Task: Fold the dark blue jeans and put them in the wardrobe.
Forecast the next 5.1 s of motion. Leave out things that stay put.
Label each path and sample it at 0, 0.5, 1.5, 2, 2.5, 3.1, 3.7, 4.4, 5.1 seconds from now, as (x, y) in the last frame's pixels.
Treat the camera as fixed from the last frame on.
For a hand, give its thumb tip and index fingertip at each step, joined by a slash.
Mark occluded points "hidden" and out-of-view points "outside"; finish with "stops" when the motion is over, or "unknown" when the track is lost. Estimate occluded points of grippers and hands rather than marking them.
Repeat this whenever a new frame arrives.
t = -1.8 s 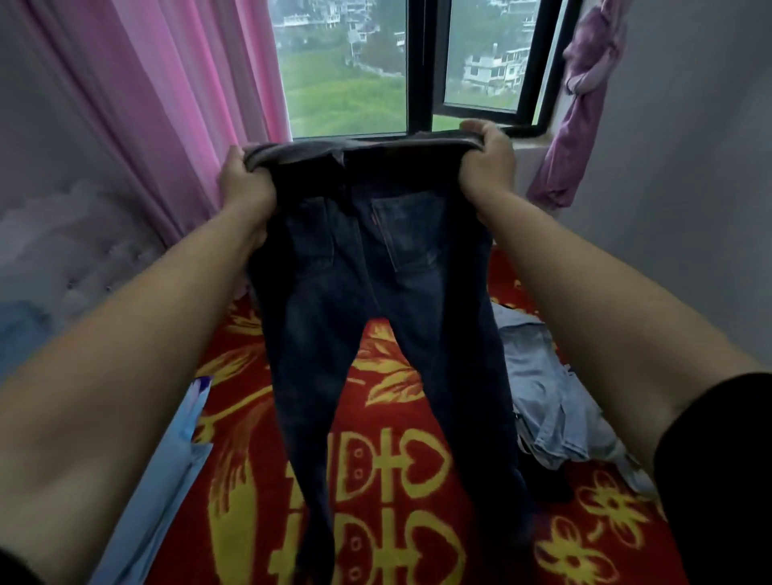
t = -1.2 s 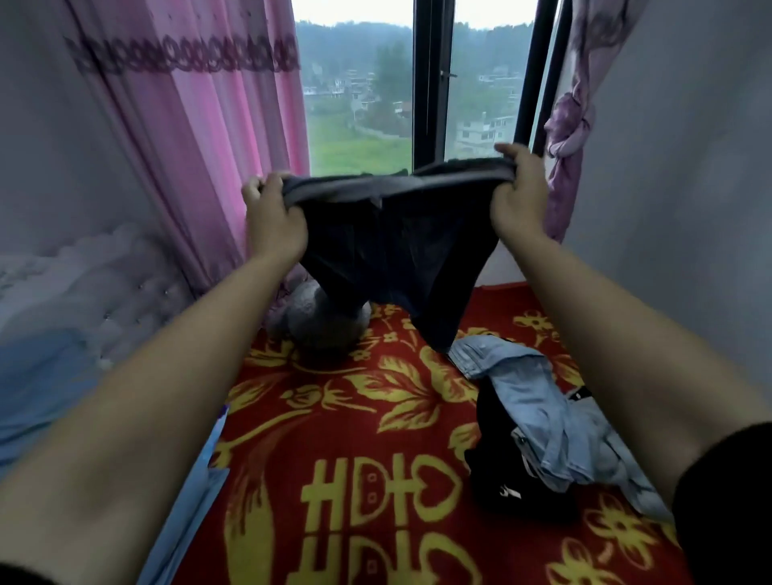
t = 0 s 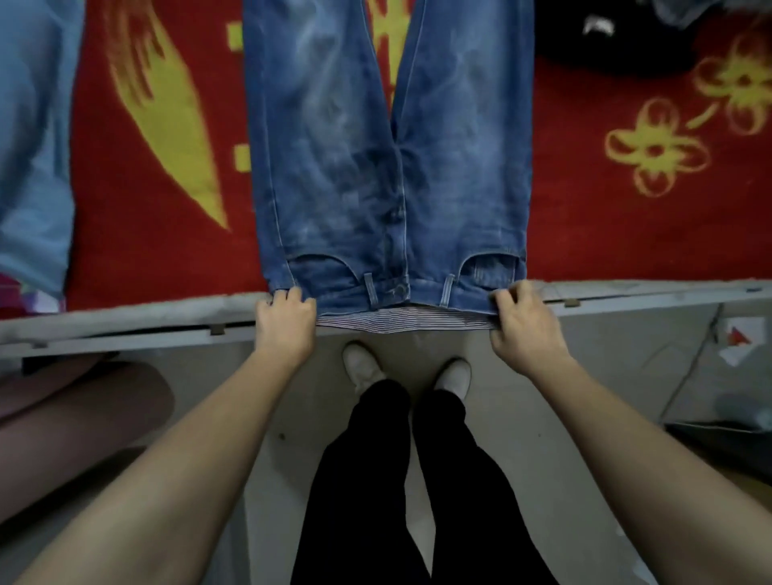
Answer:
dark blue jeans: (396, 151) (399, 185) (398, 183) (395, 169) (400, 162) (422, 142) (332, 140) (293, 142) (325, 143)
left hand: (305, 322)/(305, 308) (352, 307)/(352, 301) (382, 271)/(378, 251) (399, 256)/(396, 223) (409, 252)/(397, 230) (516, 257)/(501, 254) (308, 231)/(317, 231) (264, 208)/(261, 234) (271, 198)/(267, 222)
right hand: (500, 329)/(502, 305) (478, 303)/(467, 285) (471, 254)/(481, 240) (460, 245)/(471, 208) (496, 181)/(492, 184) (517, 123)/(515, 118) (317, 71)/(325, 51) (301, 99)/(316, 69) (357, 166)/(386, 179)

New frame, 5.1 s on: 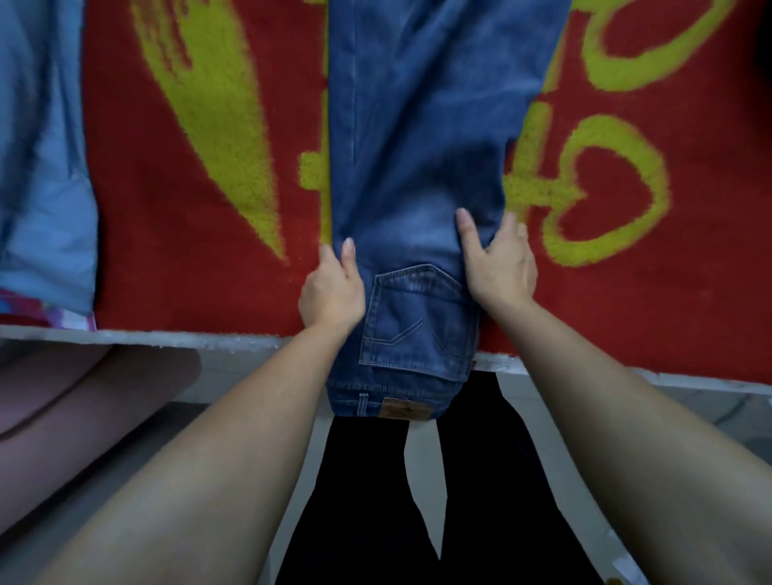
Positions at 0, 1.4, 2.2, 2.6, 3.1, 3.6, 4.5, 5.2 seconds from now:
dark blue jeans: (422, 169) (438, 53) (444, 25) outside (422, 32) (418, 27) outside outside
left hand: (345, 238)/(333, 258) outside outside outside outside outside outside outside
right hand: (462, 212)/(489, 221) outside outside outside outside outside outside outside

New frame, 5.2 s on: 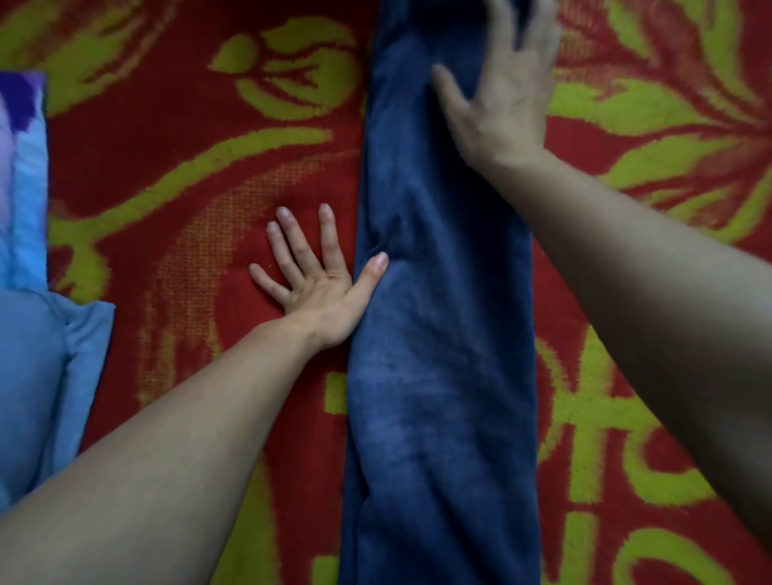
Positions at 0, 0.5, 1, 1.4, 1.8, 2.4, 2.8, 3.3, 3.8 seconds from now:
dark blue jeans: (440, 326) (440, 399) (440, 477) (440, 544) (438, 543) (440, 573) (440, 539) (442, 583) (441, 582)

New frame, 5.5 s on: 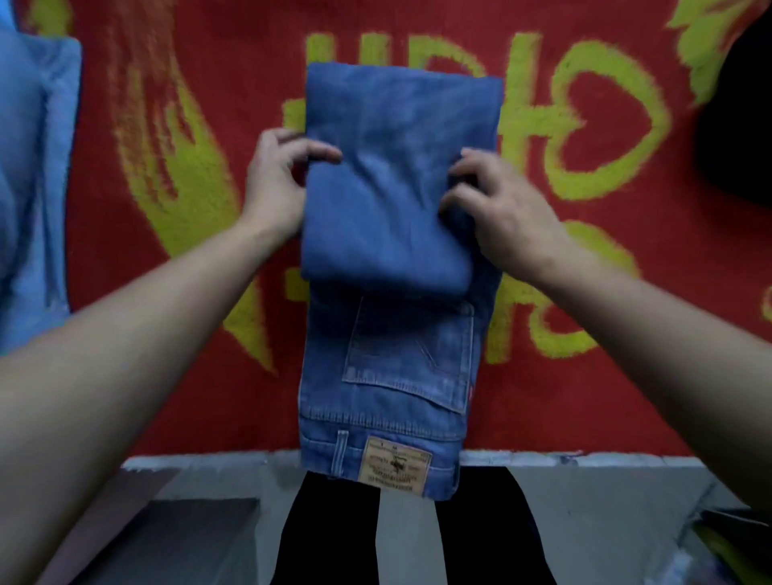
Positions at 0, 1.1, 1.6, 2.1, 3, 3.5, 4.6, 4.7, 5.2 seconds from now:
dark blue jeans: (392, 271) (397, 262) (406, 218) (398, 247) (415, 252) (417, 260) (425, 246) (430, 236) (348, 323)
left hand: (341, 184)/(344, 160) (357, 136)/(320, 119) (352, 128)/(361, 89) (302, 231)/(315, 211) (393, 261)/(368, 213) (376, 346)/(362, 294) (367, 317)/(374, 262) (369, 284)/(379, 228) (241, 460)/(227, 319)
right hand: (465, 218)/(447, 221) (468, 120)/(503, 122) (474, 122)/(475, 92) (493, 263)/(494, 238) (453, 240)/(523, 202) (445, 327)/(484, 287) (455, 342)/(453, 276) (455, 335)/(461, 258) (413, 409)/(436, 186)

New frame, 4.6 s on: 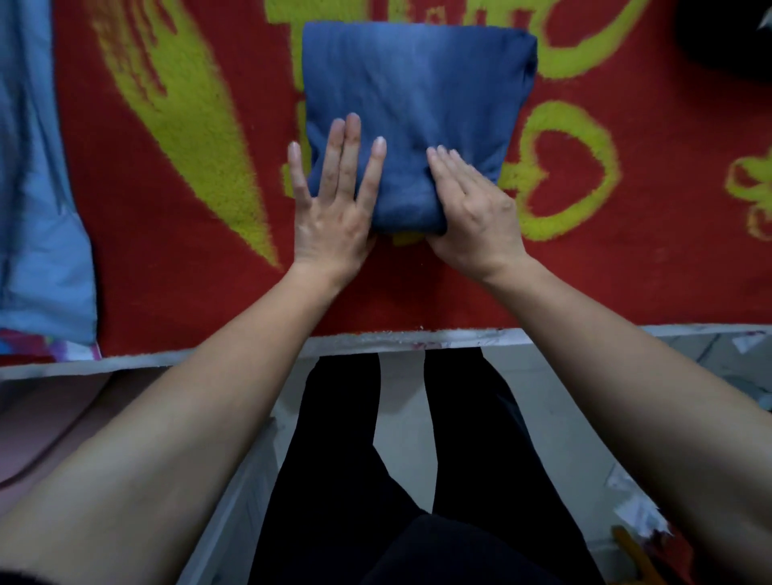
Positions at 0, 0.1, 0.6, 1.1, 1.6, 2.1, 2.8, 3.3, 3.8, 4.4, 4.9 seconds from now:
dark blue jeans: (413, 121) (416, 109) (338, 106) hidden hidden hidden hidden hidden hidden hidden hidden
left hand: (363, 201)/(366, 139) (363, 164)/(369, 104) (272, 236)/(250, 102) unknown
right hand: (444, 217)/(440, 151) (443, 209)/(446, 130) (406, 200)/outside unknown

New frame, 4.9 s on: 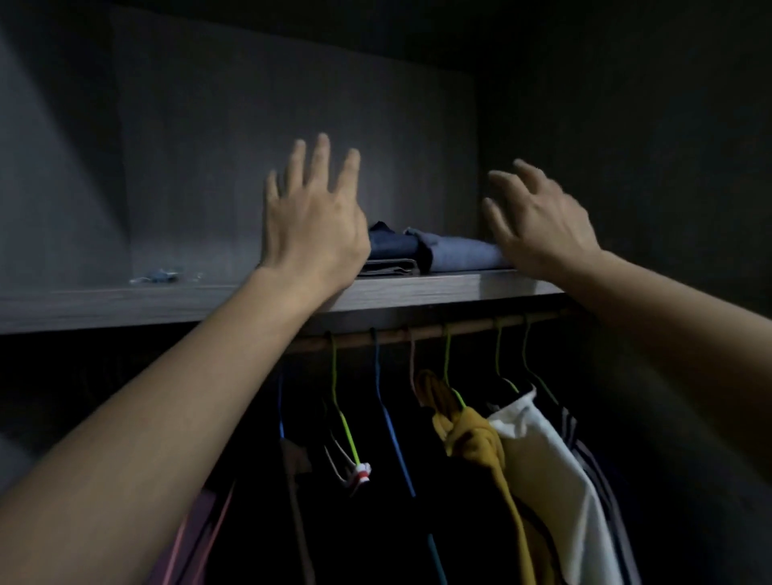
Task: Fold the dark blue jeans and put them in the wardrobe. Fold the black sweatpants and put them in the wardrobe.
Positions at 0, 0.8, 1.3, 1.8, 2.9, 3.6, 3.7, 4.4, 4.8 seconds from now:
left hand: (355, 199)/(346, 142) outside unknown

